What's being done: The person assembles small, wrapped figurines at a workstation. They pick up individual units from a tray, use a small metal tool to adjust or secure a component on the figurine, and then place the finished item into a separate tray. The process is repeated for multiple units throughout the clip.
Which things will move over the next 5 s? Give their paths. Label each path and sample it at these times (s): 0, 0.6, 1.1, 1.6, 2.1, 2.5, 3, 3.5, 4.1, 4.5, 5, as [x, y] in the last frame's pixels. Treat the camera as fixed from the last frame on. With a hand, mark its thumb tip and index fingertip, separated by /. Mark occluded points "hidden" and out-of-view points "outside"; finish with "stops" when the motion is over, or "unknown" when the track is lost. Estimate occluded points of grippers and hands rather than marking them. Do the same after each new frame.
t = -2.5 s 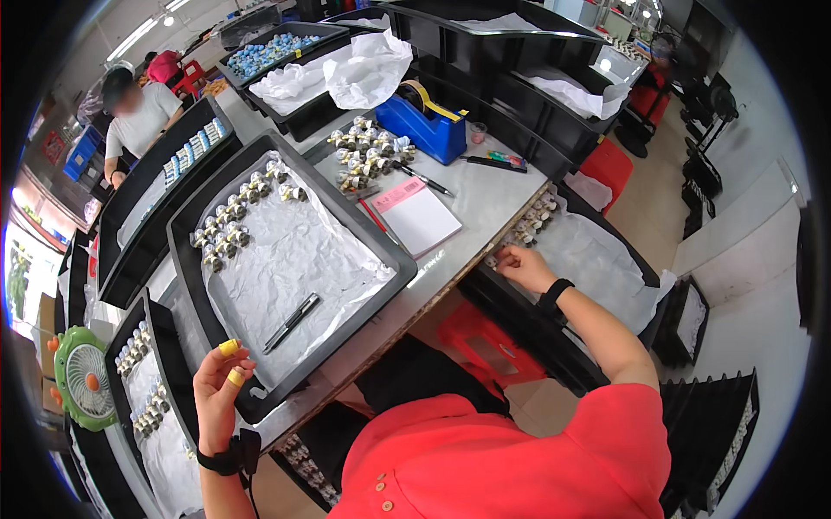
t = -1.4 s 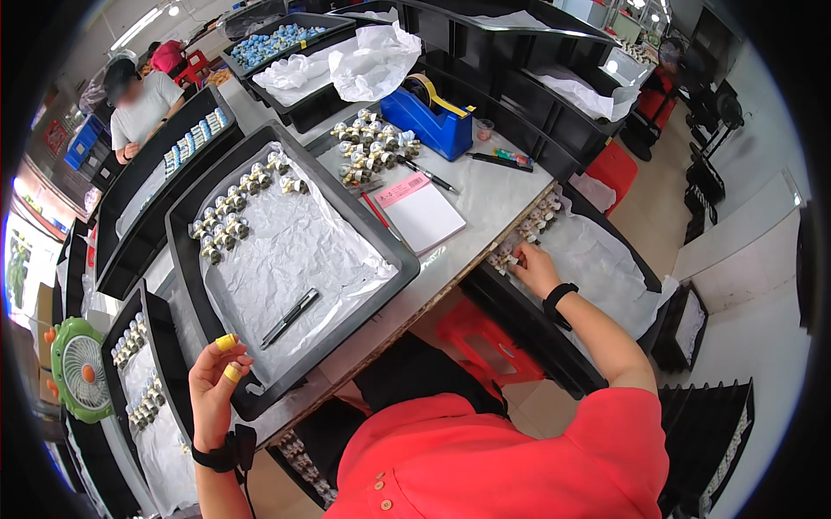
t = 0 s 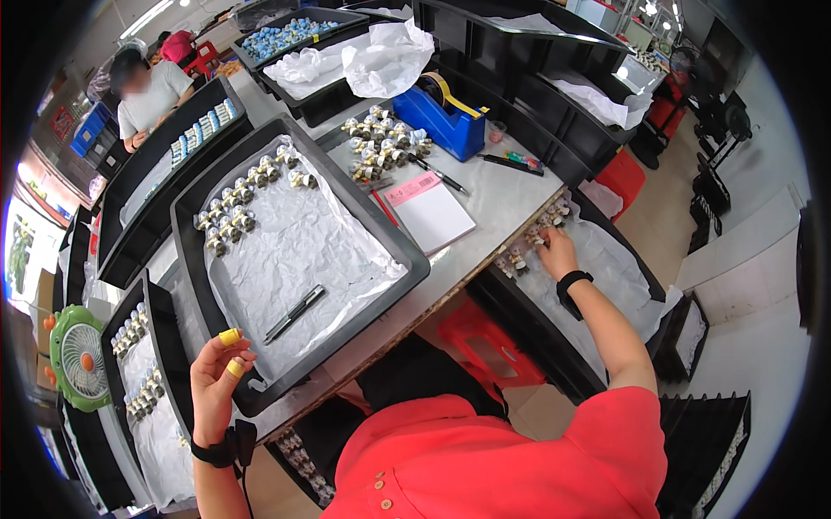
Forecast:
white and gold figurine with pale blue hair: [303, 179] [303, 179] [303, 179] [303, 179] [303, 179] [303, 179] [303, 179] [284, 222] [260, 290] [255, 301] [236, 301]
left hand: [242, 359]/[239, 335] [240, 356]/[239, 335] [243, 359]/[238, 335] [241, 360]/[237, 335] [251, 359]/[250, 337] [260, 359]/[262, 335] [246, 361]/[250, 344] [242, 342]/[248, 326] [218, 326]/[211, 296] [212, 326]/[209, 302] [192, 328]/[190, 301]
right hand: [538, 245]/[544, 236] [516, 268]/[524, 256] [516, 268]/[525, 258] [518, 269]/[525, 257] [525, 155]/[524, 152] [281, 216]/[274, 211] [330, 217]/[328, 209] [321, 171]/[318, 164] [235, 323]/[210, 298] [232, 330]/[203, 304] [229, 340]/[199, 301]

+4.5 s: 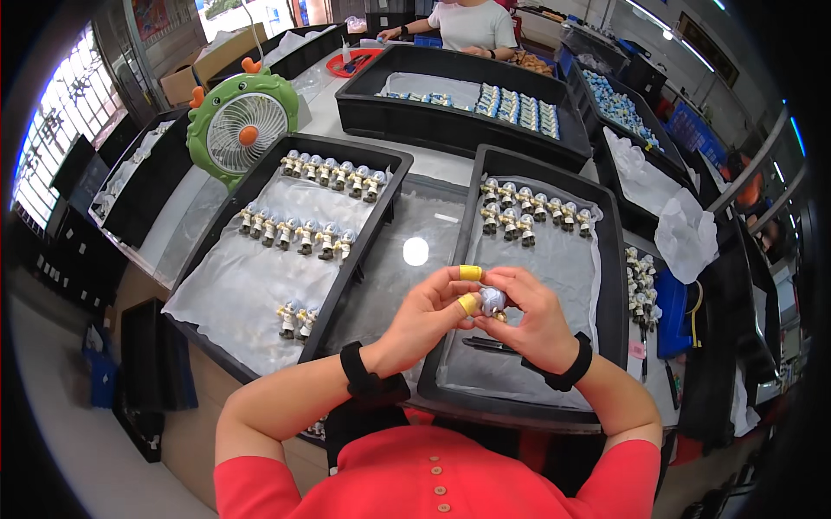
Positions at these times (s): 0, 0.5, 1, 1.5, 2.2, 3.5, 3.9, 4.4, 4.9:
white and gold figurine with pale blue hair: [492, 304] [479, 286] [476, 292] [477, 293] [475, 298] [477, 302] [486, 296] [294, 260] [270, 298]
left hand: [474, 301]/[479, 274] [454, 281]/[464, 253] [454, 275]/[472, 257] [452, 270]/[465, 259] [473, 296]/[486, 270] [476, 289]/[497, 280] [486, 296]/[495, 278] [309, 263]/[311, 233] [276, 299]/[278, 276]
right hand: [482, 321]/[485, 278] [478, 328]/[481, 269] [467, 334]/[479, 270] [471, 334]/[479, 265] [469, 331]/[495, 255] [483, 333]/[480, 272] [489, 333]/[489, 262] [495, 320]/[500, 253] [496, 311]/[496, 253]

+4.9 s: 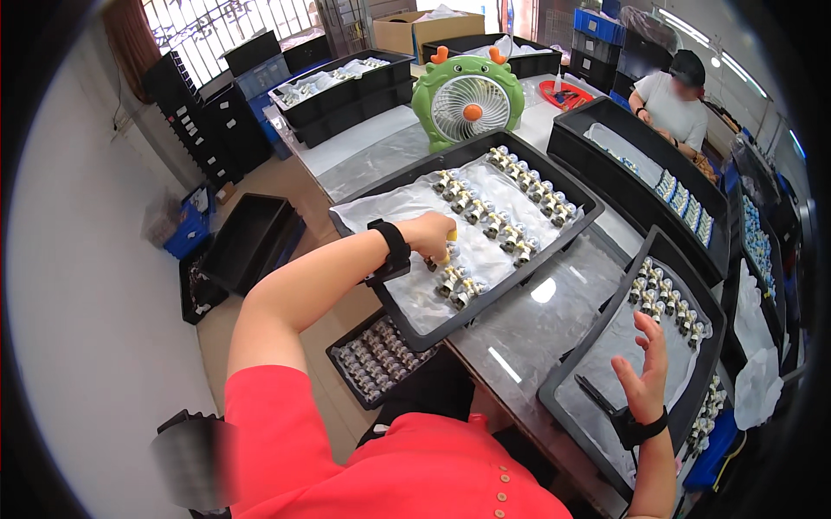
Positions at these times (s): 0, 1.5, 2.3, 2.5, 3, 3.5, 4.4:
left hand: [438, 259]/[447, 242] [450, 248]/[476, 255] [512, 247]/[531, 238] [562, 320]/[582, 314] [601, 374]/[614, 371] [588, 399]/[603, 397] [573, 419]/[582, 414]
right hand: [617, 362]/[639, 316] [613, 361]/[622, 333] [610, 361]/[614, 341] [604, 361]/[609, 342] [594, 365]/[598, 353] [595, 376]/[595, 356] [595, 374]/[598, 354]

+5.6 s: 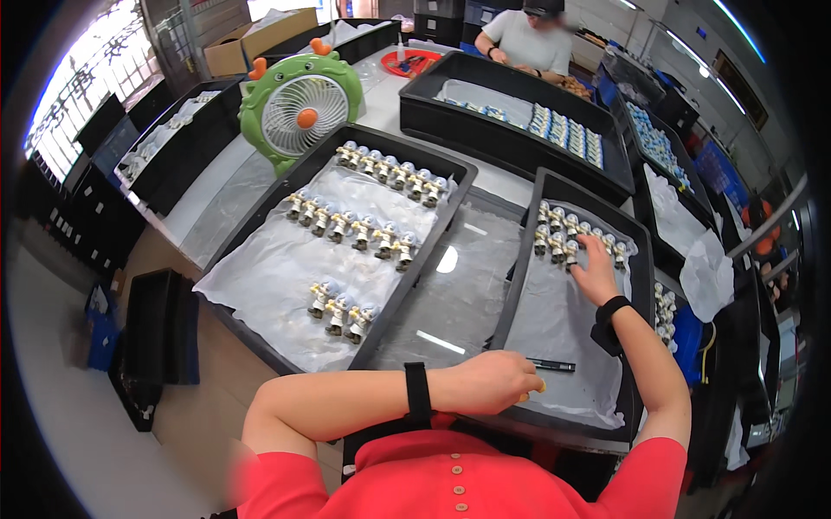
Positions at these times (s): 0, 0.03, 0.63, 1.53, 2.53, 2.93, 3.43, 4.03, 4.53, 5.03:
white and gold figurine with pale blue hair: [571, 254] [571, 254] [574, 258] [529, 307] [528, 309] [530, 305] [541, 326] [535, 319] [524, 318] [526, 319]
black utility knife: [547, 365] [547, 365] [547, 365] [547, 365] [547, 365] [547, 365] [529, 361] [560, 296] [571, 330] [575, 327]
left hand: [518, 397]/[534, 387] [520, 398]/[535, 387] [529, 370]/[547, 357] [525, 320]/[525, 277] [525, 322]/[522, 277] [529, 312]/[524, 275] [533, 340]/[544, 297] [533, 337]/[539, 297] [533, 336]/[539, 303] [533, 336]/[539, 305]
right hand: [576, 265]/[580, 238] [576, 266]/[580, 238] [560, 276]/[574, 249] [519, 345]/[538, 284] [518, 344]/[536, 283] [523, 341]/[543, 279] [558, 369]/[562, 354] [562, 313]/[556, 297] [565, 338]/[558, 307] [570, 330]/[566, 291]

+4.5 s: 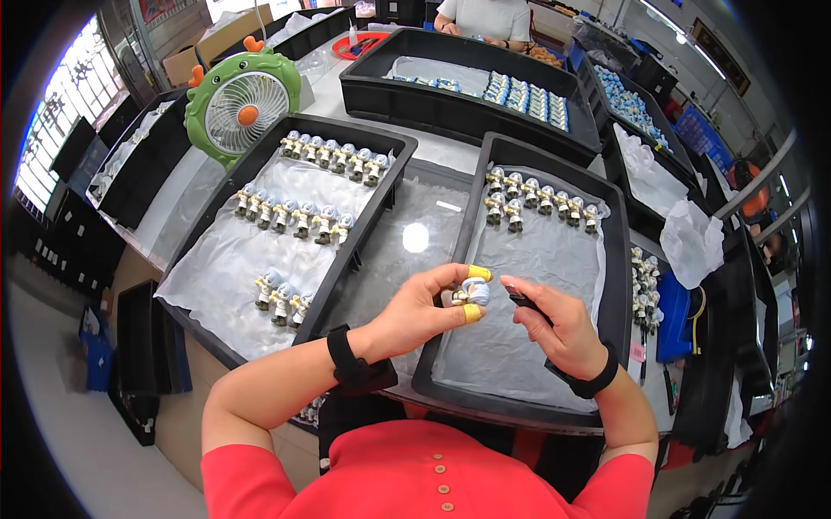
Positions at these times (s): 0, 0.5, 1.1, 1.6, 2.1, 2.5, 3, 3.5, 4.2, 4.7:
black utility knife: [530, 305] [538, 301] [527, 292] [517, 305] [508, 308] [506, 309] [505, 308] [506, 308] [509, 306] [513, 305]
right hand: [521, 315]/[508, 280] [528, 305]/[523, 261] [529, 303]/[517, 279] [517, 318]/[502, 278] [510, 322]/[492, 286] stops

